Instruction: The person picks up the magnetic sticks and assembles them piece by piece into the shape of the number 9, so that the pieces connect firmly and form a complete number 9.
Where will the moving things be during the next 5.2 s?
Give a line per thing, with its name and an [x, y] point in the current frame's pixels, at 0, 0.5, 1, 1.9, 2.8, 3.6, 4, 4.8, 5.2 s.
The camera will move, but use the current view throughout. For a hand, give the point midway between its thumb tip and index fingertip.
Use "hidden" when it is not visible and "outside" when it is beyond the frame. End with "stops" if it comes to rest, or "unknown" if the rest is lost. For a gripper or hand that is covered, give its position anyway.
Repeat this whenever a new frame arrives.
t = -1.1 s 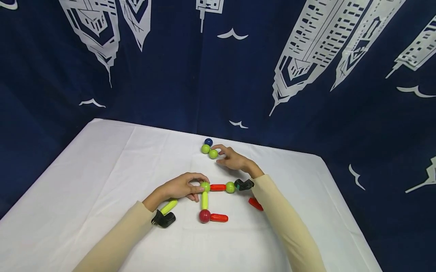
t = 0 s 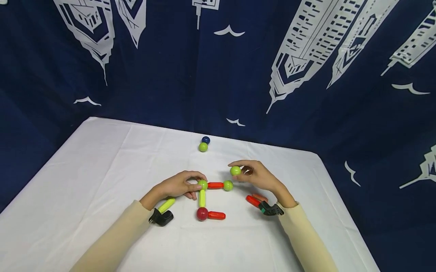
green magnetic ball: [236, 171] [242, 187] [237, 202] [232, 213] stops
right hand: [236, 173] [243, 190] [238, 206] [229, 218] [227, 216] [227, 215] [226, 217] [256, 192] [259, 194]

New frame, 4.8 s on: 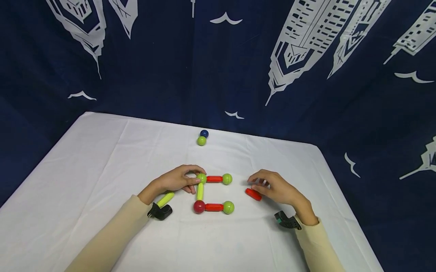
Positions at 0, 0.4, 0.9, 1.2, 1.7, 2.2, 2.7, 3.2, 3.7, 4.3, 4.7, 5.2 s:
pink magnetic stick: [258, 189] [258, 189] [256, 185] [255, 179] [237, 186] [230, 191] [229, 192] [228, 192] [228, 191] [227, 189] stops
right hand: [255, 186] [258, 188] [257, 184] [255, 177] [239, 182] [233, 187] [232, 182] [231, 182] [232, 182] [235, 181] [251, 182] [251, 193]

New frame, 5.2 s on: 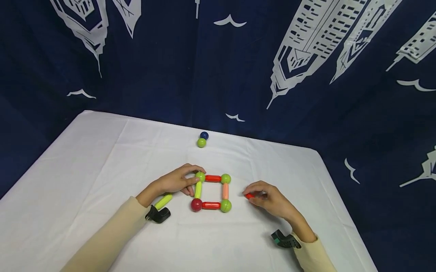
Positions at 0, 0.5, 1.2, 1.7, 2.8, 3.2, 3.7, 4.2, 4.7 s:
red magnetic stick: [251, 197] [251, 197] [235, 203] [232, 215] [227, 221] stops
right hand: [251, 197] [251, 198] [236, 200] [234, 210] [230, 210] [231, 211] [230, 209] [231, 206] [237, 173]

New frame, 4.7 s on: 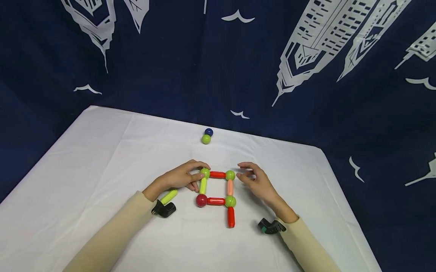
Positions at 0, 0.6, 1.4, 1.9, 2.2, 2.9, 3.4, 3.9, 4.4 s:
blue magnetic ball: [208, 132] [208, 132] [211, 135] [221, 138] [237, 146] [248, 188] [239, 224] [234, 233] [233, 225]
right hand: [242, 171] [227, 138] [216, 134] [224, 137] [240, 146] [250, 191] [238, 229] [235, 241] [232, 230]

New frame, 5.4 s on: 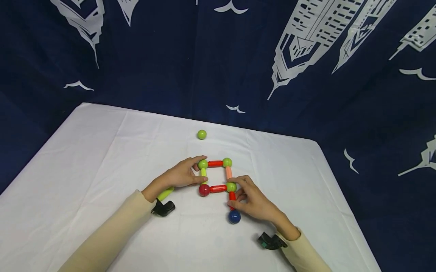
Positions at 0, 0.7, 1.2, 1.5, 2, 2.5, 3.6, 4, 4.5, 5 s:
yellow-green magnetic stick: [166, 194] [166, 194] [166, 194] [165, 194] [172, 200] [195, 207] [216, 212] stops
left hand: [211, 169] [209, 165] [181, 191] [171, 200] [177, 202] [199, 210] [219, 213] [219, 213] [219, 213] [214, 188]
right hand: [232, 192] [229, 178] [228, 178] [228, 179] [229, 179] [229, 179] [229, 178] [234, 185] [232, 214] [231, 217]

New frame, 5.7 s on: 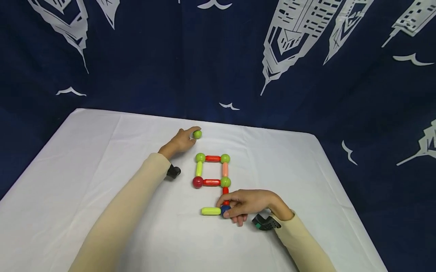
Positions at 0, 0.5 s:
green magnetic ball: [197, 134] [188, 151]
left hand: [201, 134] [195, 153]

